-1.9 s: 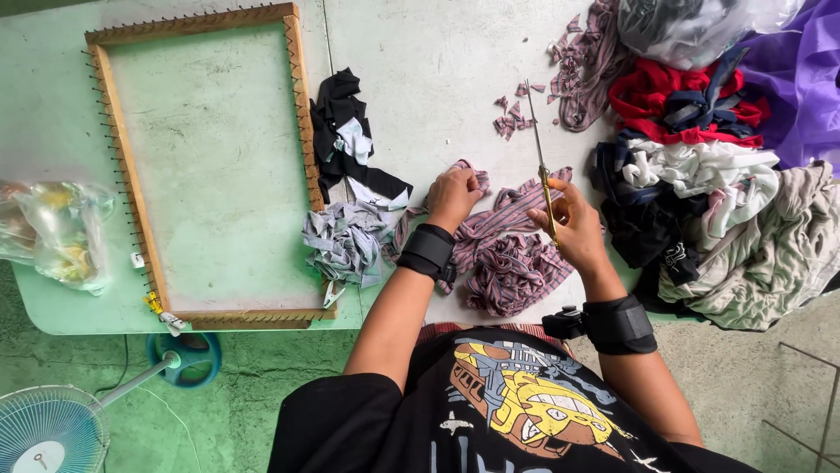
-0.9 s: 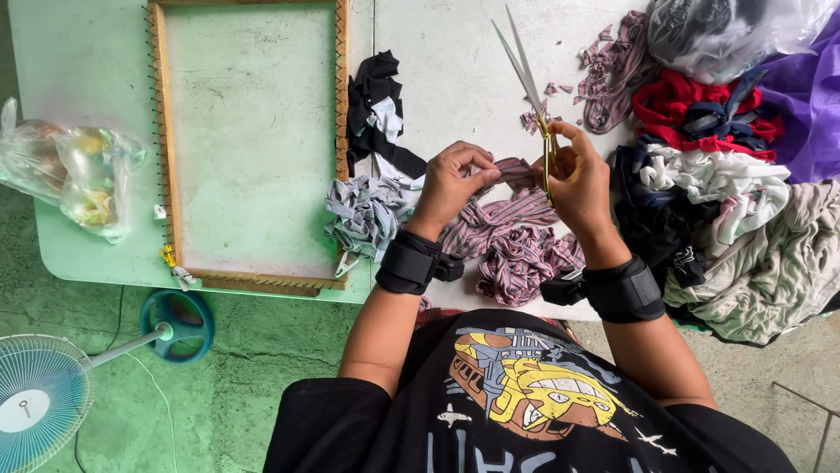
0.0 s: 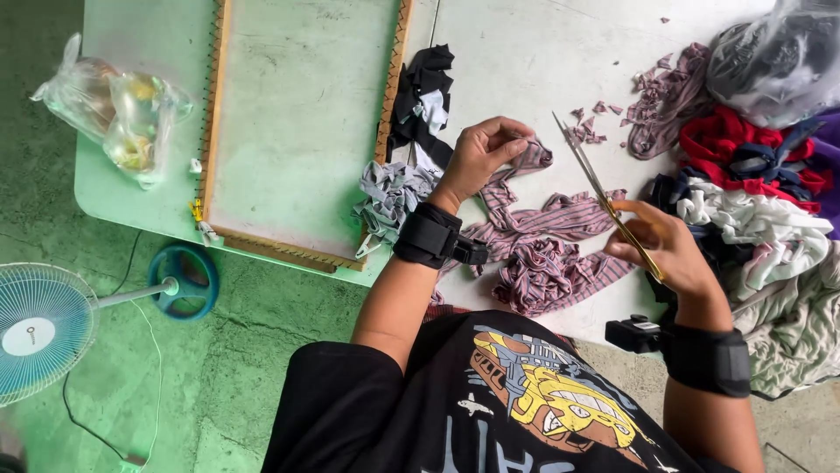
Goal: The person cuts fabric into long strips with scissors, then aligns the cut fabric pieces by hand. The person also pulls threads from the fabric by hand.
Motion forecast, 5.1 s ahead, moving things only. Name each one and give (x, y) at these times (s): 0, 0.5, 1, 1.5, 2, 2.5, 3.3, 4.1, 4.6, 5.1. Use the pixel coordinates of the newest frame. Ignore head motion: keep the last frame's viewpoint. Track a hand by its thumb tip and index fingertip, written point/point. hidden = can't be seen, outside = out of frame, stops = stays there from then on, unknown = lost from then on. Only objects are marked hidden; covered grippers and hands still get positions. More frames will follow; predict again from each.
gold-handled scissors: (605, 201) (591, 227) (589, 223) (619, 158) (614, 136) (596, 136) (620, 130) (604, 155) (587, 185) (589, 182)
pink striped fabric strip: (505, 184) (527, 184) (529, 188) (549, 192) (567, 188) (566, 188) (571, 199) (566, 182) (564, 171) (563, 168)
left hand: (523, 146)/(529, 136) (539, 181)/(551, 151) (547, 189)/(556, 167) (560, 173)/(563, 167) (578, 179)/(578, 167) (570, 171)/(566, 162) (582, 184)/(589, 180) (561, 160)/(560, 158) (565, 152)/(564, 153) (563, 149)/(564, 147)
right hand: (609, 248)/(611, 207) (613, 274)/(597, 233) (603, 268)/(589, 232) (601, 220)/(608, 173) (573, 190)/(606, 146) (569, 194)/(599, 148) (580, 181)/(626, 142) (584, 204)/(607, 164) (572, 236)/(591, 195) (571, 229)/(593, 196)

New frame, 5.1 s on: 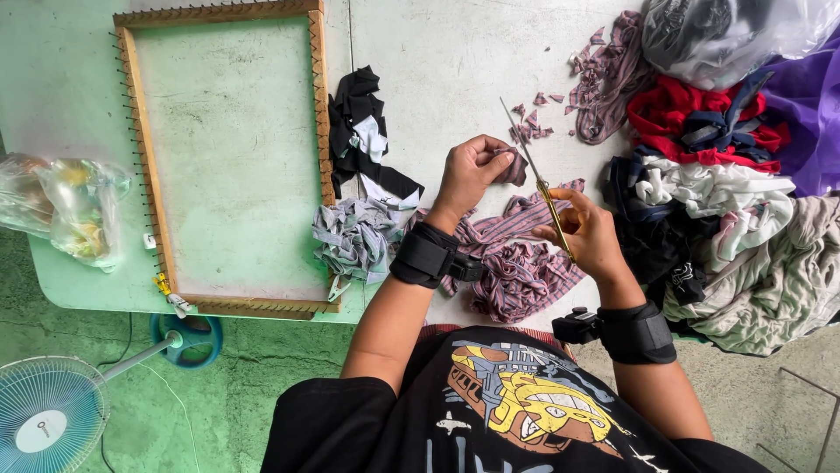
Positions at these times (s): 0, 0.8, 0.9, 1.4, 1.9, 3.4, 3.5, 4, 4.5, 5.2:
gold-handled scissors: (542, 184) (555, 124) (557, 124) (540, 190) (538, 186) (495, 127) (497, 127) (484, 140) stops
pink striped fabric strip: (513, 175) (521, 197) (525, 197) (507, 176) (511, 178) (454, 198) (460, 196) (475, 209) (473, 154) (541, 215)
left hand: (509, 156)/(510, 153) (535, 193)/(528, 171) (530, 189)/(526, 169) (502, 154)/(504, 153) (509, 159)/(509, 159) (421, 190)/(423, 187) (438, 189)/(435, 186) (485, 178)/(468, 182) (333, 163)/(325, 177) (557, 188)/(554, 194)
right hand: (533, 234)/(549, 196) (532, 178)/(562, 139) (533, 180)/(561, 140) (527, 242)/(550, 185) (528, 236)/(548, 193) (503, 168)/(503, 138) (501, 169)/(505, 137) (486, 185)/(478, 161) (625, 150)/(624, 147) (571, 184)/(575, 177)

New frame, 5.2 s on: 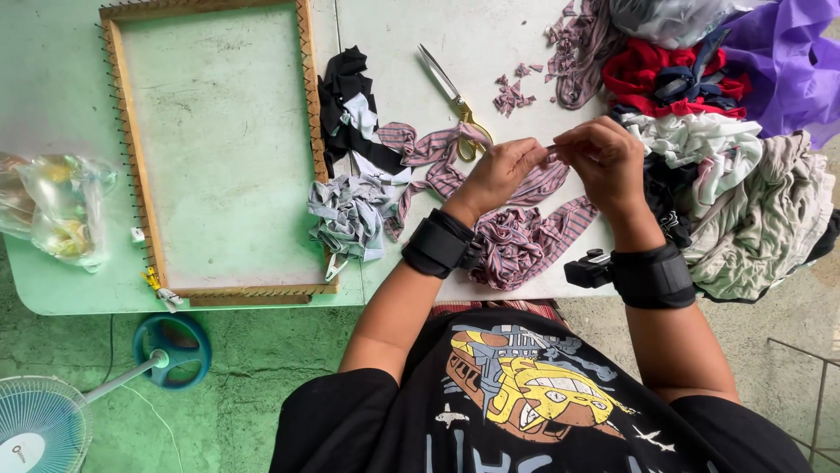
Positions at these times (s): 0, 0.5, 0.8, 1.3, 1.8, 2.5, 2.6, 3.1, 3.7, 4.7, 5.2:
pink striped fabric strip: (532, 181) (470, 194) (475, 202) (521, 192) (507, 192) (507, 198) (506, 199) (483, 197) stops
left hand: (546, 152)/(544, 160) (414, 169)/(416, 180) (440, 187)/(428, 198) (525, 171)/(517, 162) (509, 179)/(502, 167) (509, 180)/(499, 175) (510, 182)/(499, 176) (434, 141)/(430, 148) (484, 158)/(481, 161) (489, 154)/(484, 160) (468, 161)/(465, 130)
right hand: (560, 147)/(563, 139) (583, 158)/(591, 151) (577, 153)/(583, 149) (535, 161)/(538, 157) (533, 160)/(534, 157) (510, 167)/(516, 156) (511, 168)/(522, 152) (542, 179)/(538, 170) (503, 161)/(500, 141) (501, 159)/(501, 147) (506, 145)/(495, 146)

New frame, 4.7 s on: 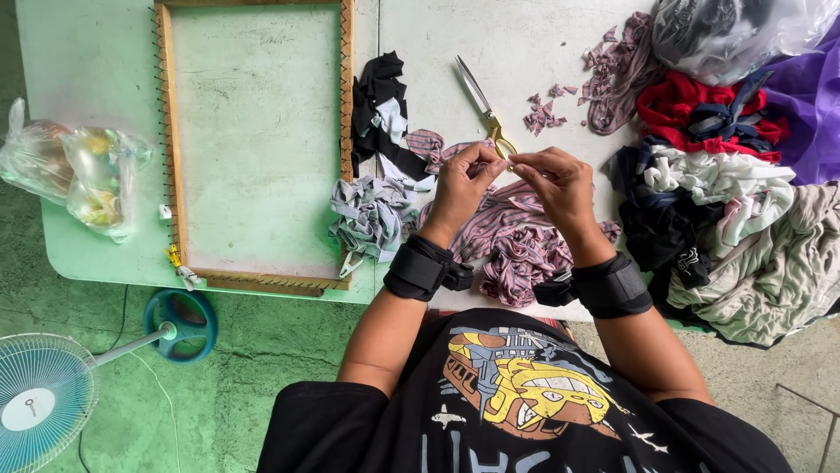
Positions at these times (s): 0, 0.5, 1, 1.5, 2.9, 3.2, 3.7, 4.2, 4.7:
left hand: (505, 162)/(499, 168) (484, 167)/(484, 137) (507, 169)/(507, 170) (518, 172)/(515, 151) (506, 161)/(509, 160) (500, 161)/(507, 158) (495, 161)/(500, 159) (512, 177)/(513, 148) (505, 178)/(507, 174)
right hand: (516, 169)/(517, 157) (523, 155)/(511, 155) (531, 153)/(528, 155) (523, 164)/(519, 166) (518, 178)/(521, 155) (506, 176)/(511, 163) (510, 186)/(509, 179) (517, 173)/(516, 170) (517, 178)/(513, 168)

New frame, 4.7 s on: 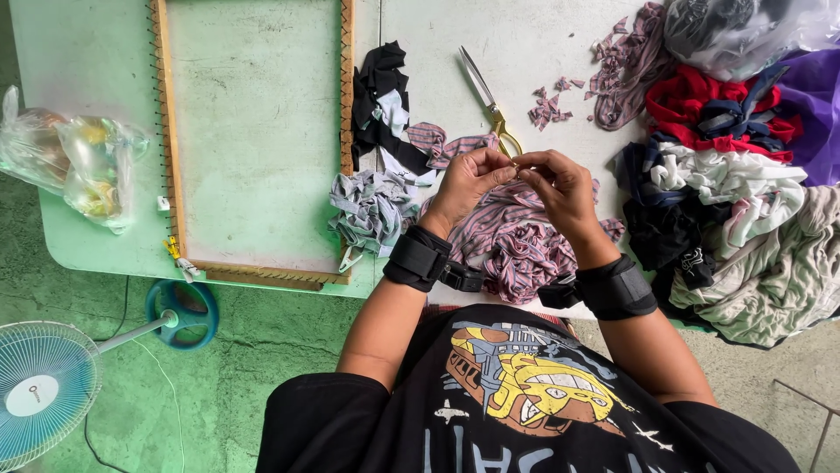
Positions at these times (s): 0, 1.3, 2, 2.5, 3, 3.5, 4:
left hand: (510, 173)/(512, 168) (514, 164)/(509, 159) (512, 168)/(517, 170) (510, 164)/(509, 164) (520, 179)/(513, 171) (505, 208)/(490, 211) (522, 215)/(532, 183)
right hand: (522, 172)/(519, 163) (525, 165)/(526, 162) (527, 170)/(523, 168) (526, 179)/(527, 174) (519, 190)/(512, 199) (521, 214)/(525, 225) (520, 203)/(518, 202)

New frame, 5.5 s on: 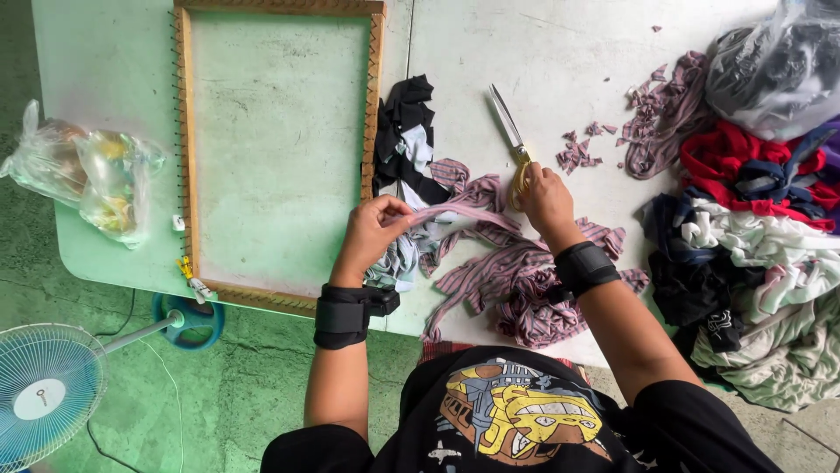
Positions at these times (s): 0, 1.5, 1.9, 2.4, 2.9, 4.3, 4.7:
gold-handled scissors: (520, 150) (585, 148) (597, 149) (603, 169) (565, 200) (595, 160) (596, 153)
pink striped fabric strip: (470, 210) (544, 245) (548, 245) (530, 229) (526, 230) (541, 246) (544, 244)
left hand: (414, 219)/(409, 216) (552, 212)/(549, 205) (558, 209)/(553, 206) (552, 184)/(552, 180) (552, 176)/(553, 172) (553, 210)/(574, 183) (556, 208)/(560, 198)
right hand: (520, 195)/(531, 173) (559, 205)/(595, 157) (573, 202)/(609, 154) (578, 229)/(614, 175) (559, 263)/(568, 211) (561, 211)/(590, 168) (562, 207)/(598, 165)

